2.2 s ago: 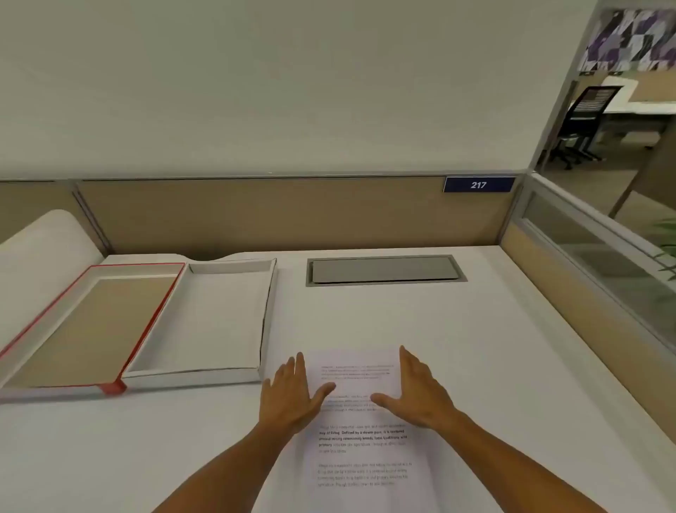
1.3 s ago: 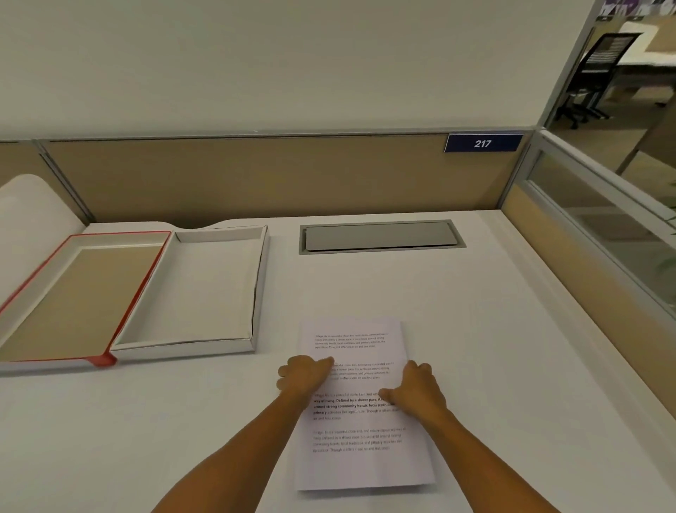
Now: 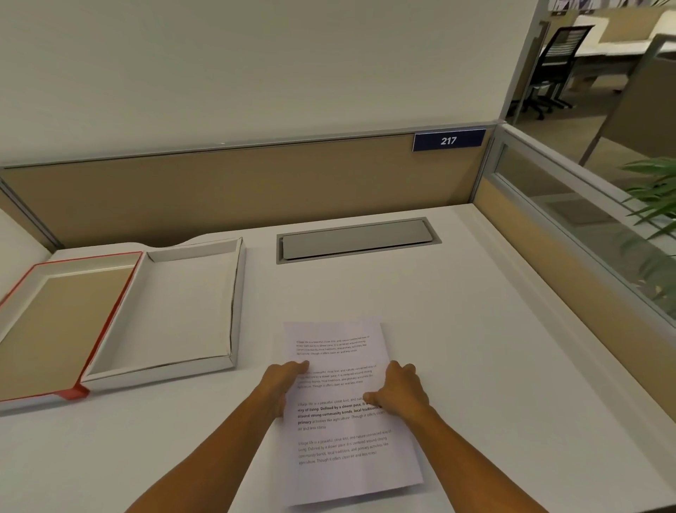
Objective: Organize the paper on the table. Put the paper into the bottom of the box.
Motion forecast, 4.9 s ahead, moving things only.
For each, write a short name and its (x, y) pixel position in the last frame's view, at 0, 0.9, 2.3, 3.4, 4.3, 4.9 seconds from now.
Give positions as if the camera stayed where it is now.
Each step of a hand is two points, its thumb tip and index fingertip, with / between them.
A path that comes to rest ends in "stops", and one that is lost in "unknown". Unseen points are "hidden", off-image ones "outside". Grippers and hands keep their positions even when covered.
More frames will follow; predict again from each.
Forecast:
stack of printed paper: (343, 402) (347, 386) (341, 357) (341, 359) (343, 358) (305, 348)
left hand: (310, 367)/(305, 373) (320, 354)/(314, 333) (304, 364)/(297, 346) (299, 358)/(284, 337) (291, 372)/(289, 345) (261, 340)/(263, 338)
right hand: (360, 393)/(388, 374) (380, 354)/(384, 345) (373, 353)/(365, 350) (369, 361)/(372, 335) (373, 375)/(383, 350) (349, 331)/(343, 331)

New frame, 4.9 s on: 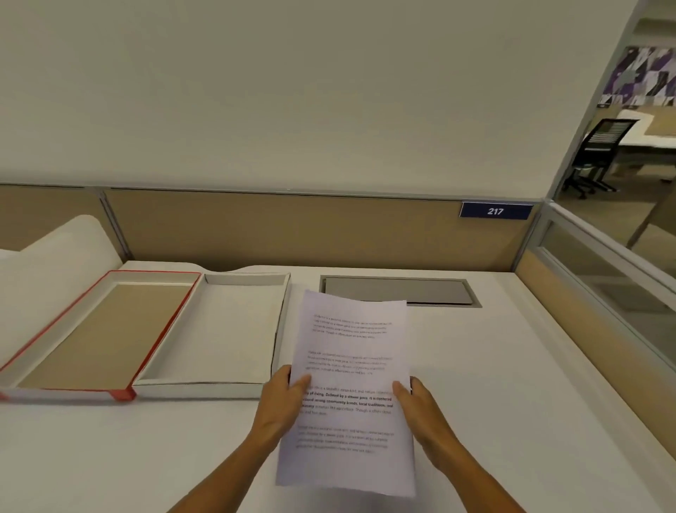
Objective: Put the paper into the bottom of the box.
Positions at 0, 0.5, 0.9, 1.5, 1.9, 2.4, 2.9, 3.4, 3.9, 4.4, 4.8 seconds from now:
stack of printed paper: (350, 389) (279, 374) (234, 330) (228, 313) (227, 317) (227, 321) stops
left hand: (307, 374)/(308, 372) (241, 362)/(239, 370) (204, 326)/(196, 330) (202, 306)/(193, 308) (204, 312)/(195, 315) (203, 317)/(196, 320) (203, 314)/(197, 319) (203, 315)/(191, 314) (201, 317)/(194, 315) (190, 313)/(189, 309) (160, 318)/(156, 311)
right hand: (392, 380)/(385, 380) (322, 369)/(315, 369) (274, 328)/(273, 328) (261, 312)/(266, 312) (260, 314)/(265, 316) (262, 318)/(262, 319) (254, 323)/(254, 324) (247, 323)/(273, 315) (246, 322)/(280, 308) (228, 326)/(254, 296) (195, 325)/(217, 293)

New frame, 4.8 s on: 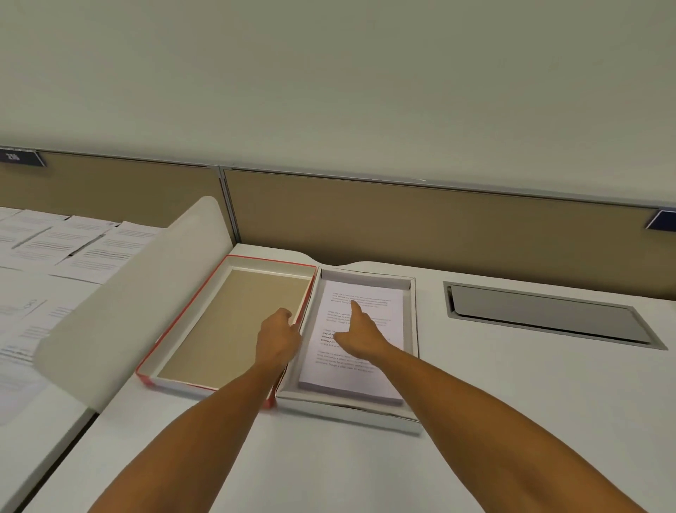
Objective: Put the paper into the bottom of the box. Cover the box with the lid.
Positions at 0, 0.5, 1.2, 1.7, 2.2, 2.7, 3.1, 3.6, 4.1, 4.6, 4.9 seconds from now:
red-edged box lid: (235, 324) (235, 324) (239, 327) (234, 322) (248, 298) (318, 277) (336, 311) (357, 330) (357, 337) stops
left hand: (296, 324)/(290, 313) (225, 346)/(218, 336) (192, 383)/(158, 383) (191, 362)/(146, 360) (237, 337)/(193, 321) (318, 355)/(288, 320) (284, 334)/(269, 342) (308, 351)/(293, 346) (307, 357)/(291, 346) (338, 336)/(317, 307) (352, 333)/(331, 303)
right hand: (334, 336)/(352, 300) (274, 343)/(286, 309) (244, 354)/(257, 320) (234, 346)/(250, 312) (247, 273)/(253, 276) (310, 268)/(319, 273) (365, 296)/(376, 300) (414, 351)/(411, 361) (415, 366)/(412, 381) (376, 348)/(399, 322) (370, 334)/(396, 310)

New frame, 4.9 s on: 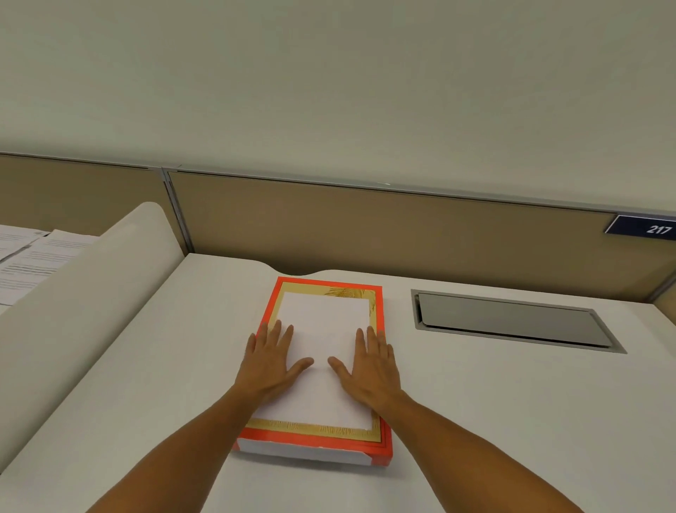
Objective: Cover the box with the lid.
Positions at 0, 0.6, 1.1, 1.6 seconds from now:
left hand: (310, 356)/(289, 322) (311, 364)/(295, 328) (311, 364)/(295, 329) (327, 359)/(307, 328)
right hand: (330, 355)/(360, 326) (335, 362)/(359, 331) (334, 363)/(359, 331) (345, 364)/(365, 327)

